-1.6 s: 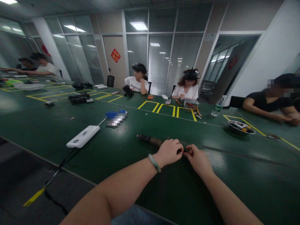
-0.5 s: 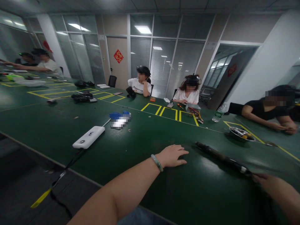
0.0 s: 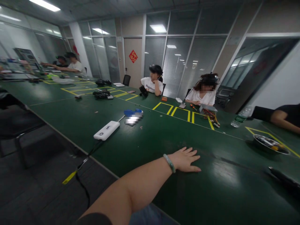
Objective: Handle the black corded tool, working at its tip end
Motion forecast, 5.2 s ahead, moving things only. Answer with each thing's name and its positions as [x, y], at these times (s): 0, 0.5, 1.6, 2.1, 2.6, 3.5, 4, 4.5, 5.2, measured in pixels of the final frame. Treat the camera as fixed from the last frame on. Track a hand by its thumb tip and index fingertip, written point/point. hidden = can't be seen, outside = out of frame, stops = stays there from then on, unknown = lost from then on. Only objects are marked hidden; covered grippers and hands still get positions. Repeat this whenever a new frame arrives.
black corded electric screwdriver: hidden [295, 183] [295, 183] [295, 183] [231, 162] [179, 146] [174, 146] stops
left hand: [202, 170]/[201, 156] [202, 171]/[201, 156] [200, 167]/[201, 157] [200, 166]/[202, 157] [203, 166]/[204, 150] [197, 157]/[198, 147] [191, 157]/[193, 149] [199, 161]/[201, 159] [199, 159]/[199, 159]

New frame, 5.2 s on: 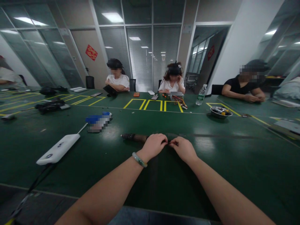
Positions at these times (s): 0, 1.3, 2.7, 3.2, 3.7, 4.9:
black corded electric screwdriver: [144, 138] [144, 139] hidden [244, 146] stops
left hand: [167, 143]/[167, 143] [166, 143]/[166, 143] [163, 144]/[166, 136] [163, 144]/[166, 137] [163, 144]/[166, 137] [166, 156]/[174, 144]

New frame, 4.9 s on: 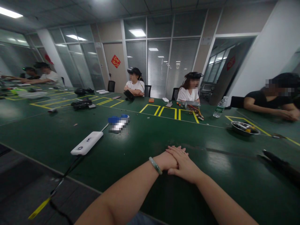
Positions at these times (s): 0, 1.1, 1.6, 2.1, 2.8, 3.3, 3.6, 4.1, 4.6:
black corded electric screwdriver: [285, 167] [285, 167] [285, 167] [192, 148] [163, 142] [163, 142] [161, 144] stops
left hand: [182, 168]/[191, 157] [187, 163]/[189, 154] [189, 164]/[190, 153] [189, 165]/[189, 145] [182, 153]/[183, 141] [182, 154]/[182, 145] [180, 155]/[181, 145] [187, 155]/[189, 151] [186, 153]/[187, 153]

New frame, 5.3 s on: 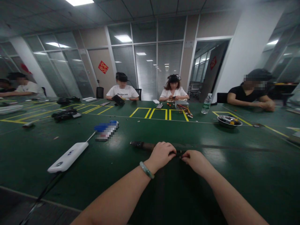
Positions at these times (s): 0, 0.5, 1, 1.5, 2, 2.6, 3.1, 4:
right hand: [184, 159]/[183, 160] [186, 148]/[184, 149] [182, 155]/[181, 155] [180, 158]/[179, 158] [179, 157]/[179, 157] [180, 155]/[176, 153] [180, 155]/[176, 151] [179, 153]/[176, 153]

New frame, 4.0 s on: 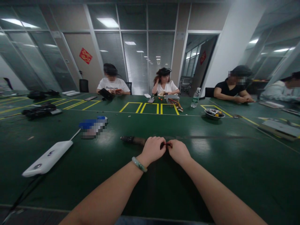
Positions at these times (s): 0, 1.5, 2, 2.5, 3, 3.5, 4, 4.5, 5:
black corded electric screwdriver: [143, 141] hidden [232, 145] [232, 145] [232, 145] [226, 143] [166, 139] [147, 139] [146, 139]
left hand: [165, 146]/[165, 145] [169, 157]/[171, 144] unknown

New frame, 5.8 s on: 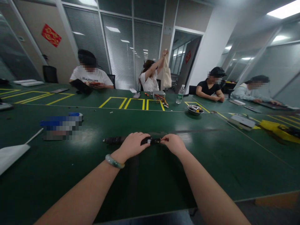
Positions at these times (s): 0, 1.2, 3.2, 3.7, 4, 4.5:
black corded electric screwdriver: [128, 141] [127, 141] [214, 138] [221, 140] [225, 141] [225, 141]
left hand: [150, 144]/[150, 137] [150, 145]/[152, 144] [150, 149]/[152, 137] unknown

